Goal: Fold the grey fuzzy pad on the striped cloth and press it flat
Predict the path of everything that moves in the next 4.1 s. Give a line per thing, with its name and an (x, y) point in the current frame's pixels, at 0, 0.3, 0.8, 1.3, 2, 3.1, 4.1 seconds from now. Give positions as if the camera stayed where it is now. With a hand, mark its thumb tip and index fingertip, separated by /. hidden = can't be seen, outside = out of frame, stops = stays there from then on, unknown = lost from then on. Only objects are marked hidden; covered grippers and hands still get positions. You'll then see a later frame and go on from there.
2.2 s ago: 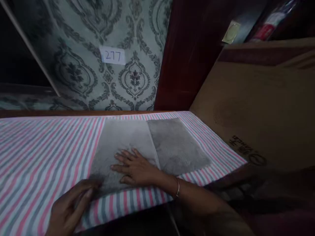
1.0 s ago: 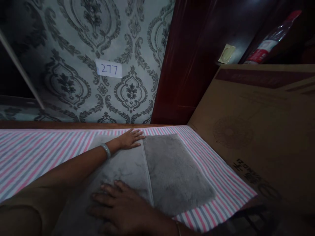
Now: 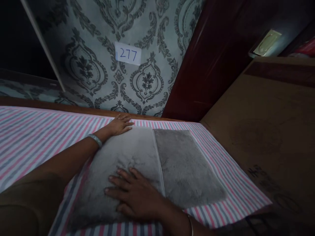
left hand: (131, 128)/(133, 123) (123, 140)/(127, 130) (114, 226)/(127, 192) (110, 229)/(126, 205) (109, 222)/(125, 207) (125, 221)/(143, 211) (92, 225)/(110, 210)
right hand: (115, 214)/(105, 193) (117, 210)/(109, 192) (119, 167)/(112, 154) (112, 147)/(109, 137) (117, 148)/(115, 135) (143, 135)/(144, 125) (106, 136)/(107, 128)

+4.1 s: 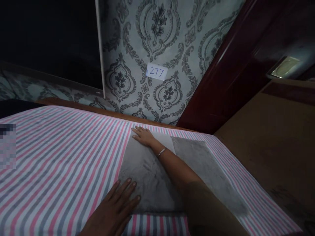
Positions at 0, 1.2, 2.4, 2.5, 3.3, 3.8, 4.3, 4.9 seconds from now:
grey fuzzy pad: (162, 170) (162, 170) (162, 170) (162, 170) (162, 170) (162, 170) (162, 170) (163, 159)
left hand: (127, 210)/(143, 199) (156, 218)/(173, 208) (145, 164)/(151, 155) (146, 158)/(151, 149) (153, 140)/(152, 132) (175, 149)/(175, 141) (174, 135)/(172, 130) (176, 179)/(181, 164)
right hand: (132, 136)/(131, 129) (160, 148)/(158, 139) (132, 210)/(121, 197) (132, 209)/(121, 196) (145, 196)/(138, 188) (164, 219)/(156, 198) (166, 216)/(159, 196) (239, 192)/(239, 188)

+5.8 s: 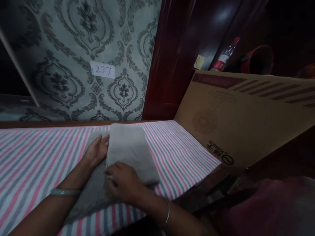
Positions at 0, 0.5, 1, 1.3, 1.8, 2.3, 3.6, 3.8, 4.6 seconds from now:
grey fuzzy pad: (121, 161) (118, 161) (115, 163) stops
left hand: (107, 135)/(114, 134) (111, 146)/(116, 134) (106, 146)/(108, 137) (104, 147)/(107, 137) (104, 147)/(106, 137) (130, 166)/(135, 152) (143, 166)/(151, 154) (141, 151)/(146, 143) (133, 140)/(132, 132)
right hand: (109, 181)/(103, 174) (108, 191)/(106, 185) (97, 199)/(96, 196) (96, 202)/(97, 198) (113, 201)/(104, 188) (106, 223)/(93, 202) (117, 220)/(103, 200) stops

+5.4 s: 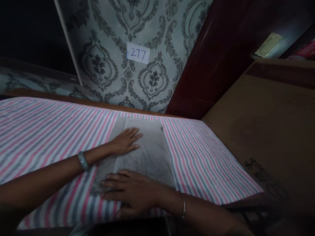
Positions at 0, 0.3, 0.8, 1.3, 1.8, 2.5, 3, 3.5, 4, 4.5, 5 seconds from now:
left hand: (139, 147)/(142, 135) (139, 129)/(138, 120) (141, 132)/(141, 123) (140, 162)/(146, 146) (135, 194)/(152, 183) (134, 193)/(148, 185) (131, 188)/(147, 178) (132, 191)/(146, 183) (131, 187)/(145, 181) stops
right hand: (115, 221)/(102, 198) (115, 220)/(102, 198) (112, 213)/(100, 192) (152, 166)/(144, 157) (142, 148)/(137, 136) (143, 125)/(143, 119) (130, 143)/(124, 134) (129, 124)/(127, 118) (134, 133)/(133, 123) (145, 137)/(144, 127) (149, 124)/(152, 118)

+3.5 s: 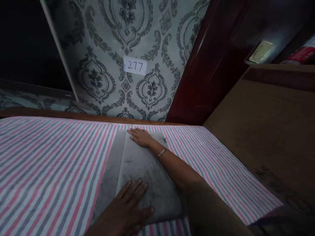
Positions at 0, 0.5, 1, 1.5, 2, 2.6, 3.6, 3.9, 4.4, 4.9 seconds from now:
left hand: (138, 221)/(154, 211) (137, 217)/(153, 209) (138, 215)/(153, 208) (139, 218)/(154, 207) (142, 219)/(154, 200) (121, 233)/(139, 215) (142, 212)/(144, 182) (137, 212)/(142, 190) (135, 222)/(146, 212) (130, 234)/(144, 222)
right hand: (130, 137)/(127, 131) (136, 149)/(134, 137) (148, 151)/(146, 139) (151, 135)/(153, 128) (147, 172)/(145, 156) (151, 175)/(147, 161) unknown

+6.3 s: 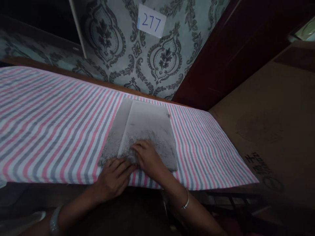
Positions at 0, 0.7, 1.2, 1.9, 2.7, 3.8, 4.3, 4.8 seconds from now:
left hand: (126, 173)/(139, 166) (127, 173)/(137, 167) (127, 172)/(136, 167) (147, 172)/(156, 164) (145, 170)/(156, 163) (146, 172)/(160, 163) (145, 173)/(160, 163) (136, 159)/(145, 150)
right hand: (138, 152)/(127, 151) (137, 140)/(130, 128) (133, 143)/(127, 131) (155, 142)/(150, 133) (176, 140)/(171, 133) (143, 131)/(140, 120) (144, 116)/(144, 108) (133, 125)/(129, 116)

